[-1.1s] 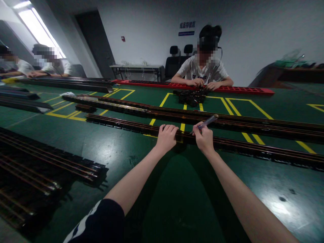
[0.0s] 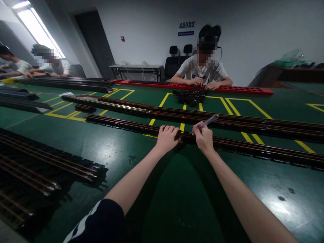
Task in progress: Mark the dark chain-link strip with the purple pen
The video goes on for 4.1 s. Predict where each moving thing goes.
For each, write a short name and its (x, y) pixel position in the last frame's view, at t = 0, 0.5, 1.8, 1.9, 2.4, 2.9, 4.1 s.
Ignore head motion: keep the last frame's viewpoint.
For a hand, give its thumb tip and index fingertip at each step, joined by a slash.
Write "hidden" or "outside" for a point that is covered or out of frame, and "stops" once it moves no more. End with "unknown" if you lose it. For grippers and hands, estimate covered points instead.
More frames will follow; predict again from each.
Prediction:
long dark chain-link strip: (185, 137) (183, 136) (180, 136) (179, 136) stops
left hand: (180, 137)/(179, 131) (177, 135)/(179, 129) (174, 134)/(180, 130) (173, 135)/(179, 130) (173, 134)/(179, 130) (174, 136)/(180, 130) (182, 136)/(178, 130)

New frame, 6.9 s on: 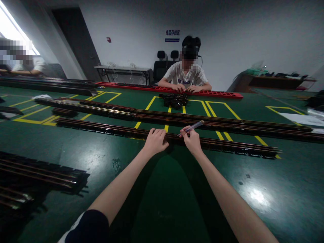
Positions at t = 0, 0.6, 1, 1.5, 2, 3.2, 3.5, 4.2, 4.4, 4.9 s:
purple pen: (192, 128) (198, 130) (195, 127) (196, 127) (198, 129) stops
long dark chain-link strip: (161, 136) (161, 138) (161, 137) (161, 136) (161, 136) (161, 136) (161, 136) (154, 136) stops
left hand: (167, 141)/(167, 133) (174, 139)/(171, 135) (174, 139)/(171, 136) (174, 139)/(171, 135) (174, 139)/(171, 135) (173, 138)/(172, 135) (173, 138)/(176, 134) (170, 138)/(176, 133) (172, 140)/(177, 133) (178, 141)/(177, 134)
right hand: (180, 129)/(181, 132) (186, 131)/(186, 134) (184, 130)/(185, 133) (183, 131)/(186, 133) (185, 130)/(188, 134) (186, 130)/(189, 134) stops

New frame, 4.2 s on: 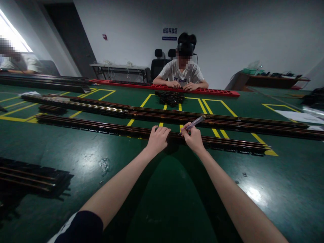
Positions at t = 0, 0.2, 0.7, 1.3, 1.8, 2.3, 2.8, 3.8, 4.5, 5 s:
purple pen: (193, 124) (194, 124) (195, 123) (195, 123) (194, 122) (194, 122) (193, 122) (194, 122) (200, 124) (199, 124)
left hand: (164, 136)/(171, 131) (166, 137)/(172, 131) (173, 139)/(172, 131) stops

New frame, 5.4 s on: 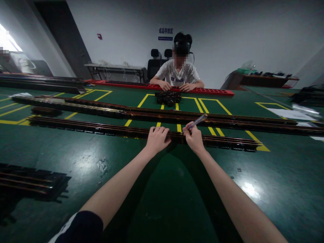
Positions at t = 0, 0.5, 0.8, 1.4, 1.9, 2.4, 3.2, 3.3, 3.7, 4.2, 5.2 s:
long dark chain-link strip: (143, 133) (142, 133) (142, 133) (142, 133) (138, 132) (136, 132) stops

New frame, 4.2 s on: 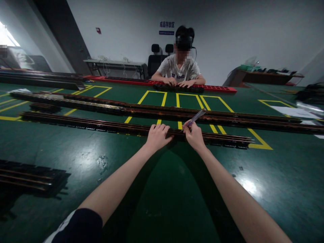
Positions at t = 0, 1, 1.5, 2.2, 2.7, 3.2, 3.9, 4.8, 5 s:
long dark chain-link strip: (136, 129) (135, 129) (134, 129) (132, 129) (130, 129) (128, 128) stops
left hand: (173, 135)/(170, 129) (171, 134)/(171, 129) (170, 134)/(171, 128) (170, 133)/(171, 128) (167, 133)/(171, 128) (165, 134)/(170, 127) (165, 134)/(171, 128) (175, 136)/(170, 129) (176, 136)/(169, 128)

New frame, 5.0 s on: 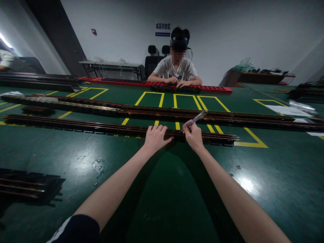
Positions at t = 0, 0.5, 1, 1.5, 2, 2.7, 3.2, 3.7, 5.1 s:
long dark chain-link strip: (124, 130) (124, 131) (124, 131) (124, 131) (124, 130) (122, 130) (116, 130) stops
left hand: (173, 136)/(167, 129) (173, 136)/(167, 130) (172, 136)/(167, 130) (172, 136)/(167, 130) (172, 136)/(167, 129) (170, 135)/(168, 129) (166, 135)/(169, 129) (164, 135)/(169, 129) (172, 135)/(168, 130)

